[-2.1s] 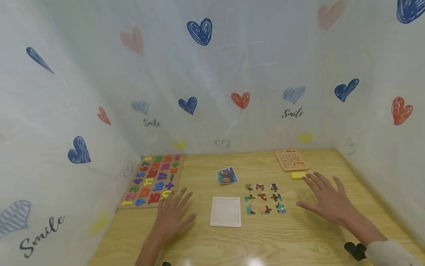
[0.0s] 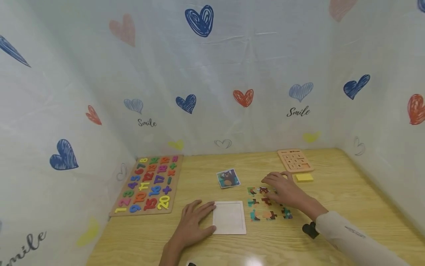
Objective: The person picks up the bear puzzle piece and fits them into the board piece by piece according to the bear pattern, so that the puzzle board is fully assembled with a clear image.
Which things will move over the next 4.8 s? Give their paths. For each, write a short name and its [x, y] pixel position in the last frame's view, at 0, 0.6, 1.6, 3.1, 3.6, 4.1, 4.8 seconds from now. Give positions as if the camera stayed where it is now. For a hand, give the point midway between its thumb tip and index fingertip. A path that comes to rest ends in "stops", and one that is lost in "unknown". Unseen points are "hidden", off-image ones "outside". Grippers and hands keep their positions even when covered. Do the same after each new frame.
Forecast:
green and brown corner jigsaw piece: [252, 191] [252, 191] [251, 191] [243, 194] [239, 199] [233, 202] [226, 205]
right hand: [263, 190] [255, 191] [250, 192] [244, 198] [239, 203] [234, 205] [227, 208]

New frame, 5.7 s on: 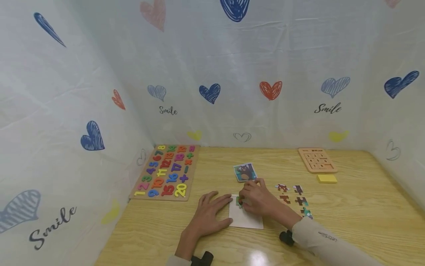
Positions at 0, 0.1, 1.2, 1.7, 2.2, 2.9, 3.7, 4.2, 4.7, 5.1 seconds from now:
brown bear-head jigsaw piece: [282, 188] [282, 188] [282, 188] hidden hidden [282, 186] [282, 186] [282, 185] [277, 187] [272, 190]
right hand: [240, 205] [240, 205] [237, 203] [254, 195] [270, 193] [280, 190] [283, 191] [282, 189] [277, 191] [273, 194]

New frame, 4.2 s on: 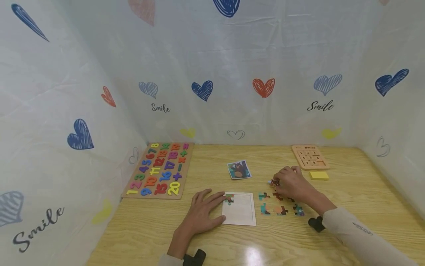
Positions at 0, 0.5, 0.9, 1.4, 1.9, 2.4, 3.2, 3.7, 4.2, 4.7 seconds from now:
brown bear-head jigsaw piece: [274, 183] [269, 185] [264, 188] [258, 190] [254, 192] [252, 193] [244, 196] [240, 196] stops
right hand: [275, 186] [269, 189] [266, 192] [259, 194] [255, 197] [251, 198] [243, 200] [240, 200] stops

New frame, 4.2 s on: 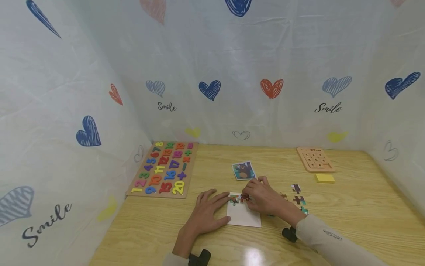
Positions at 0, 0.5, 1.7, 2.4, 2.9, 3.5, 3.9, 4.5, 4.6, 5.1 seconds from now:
left hand: [229, 209] [229, 209] [239, 208] stops
right hand: [244, 201] [242, 203] [265, 196] [287, 190] [294, 190] [296, 189] [297, 190] [294, 189] [293, 190] [287, 191]

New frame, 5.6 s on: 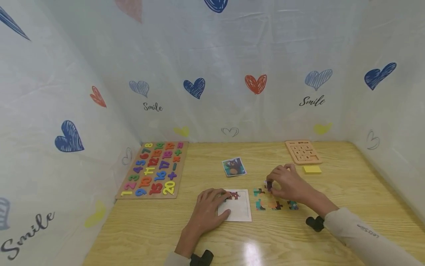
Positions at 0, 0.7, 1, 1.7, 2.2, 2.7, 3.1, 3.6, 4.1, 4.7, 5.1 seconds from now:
dark purple corner jigsaw piece: [269, 184] [260, 187] [256, 189] [249, 192] [244, 193] stops
left hand: [228, 204] [228, 204] [228, 204] [228, 204] [228, 204] [228, 204] [228, 203] [228, 203] [239, 203] [228, 201] [226, 200]
right hand: [269, 189] [258, 193] [256, 192] [248, 195] [243, 196] [242, 197] [241, 198] [244, 195] [263, 191] [258, 195] [259, 193]

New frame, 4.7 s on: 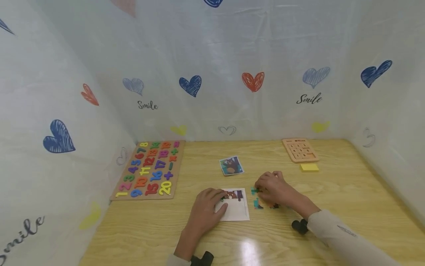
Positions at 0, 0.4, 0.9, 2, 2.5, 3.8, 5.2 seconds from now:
teal and brown edge jigsaw piece: [255, 191] [255, 189] [253, 190] [236, 195] [230, 197] [221, 199] [224, 201]
right hand: [256, 194] [257, 191] [254, 192] [238, 198] [231, 200] [222, 205] [270, 192]

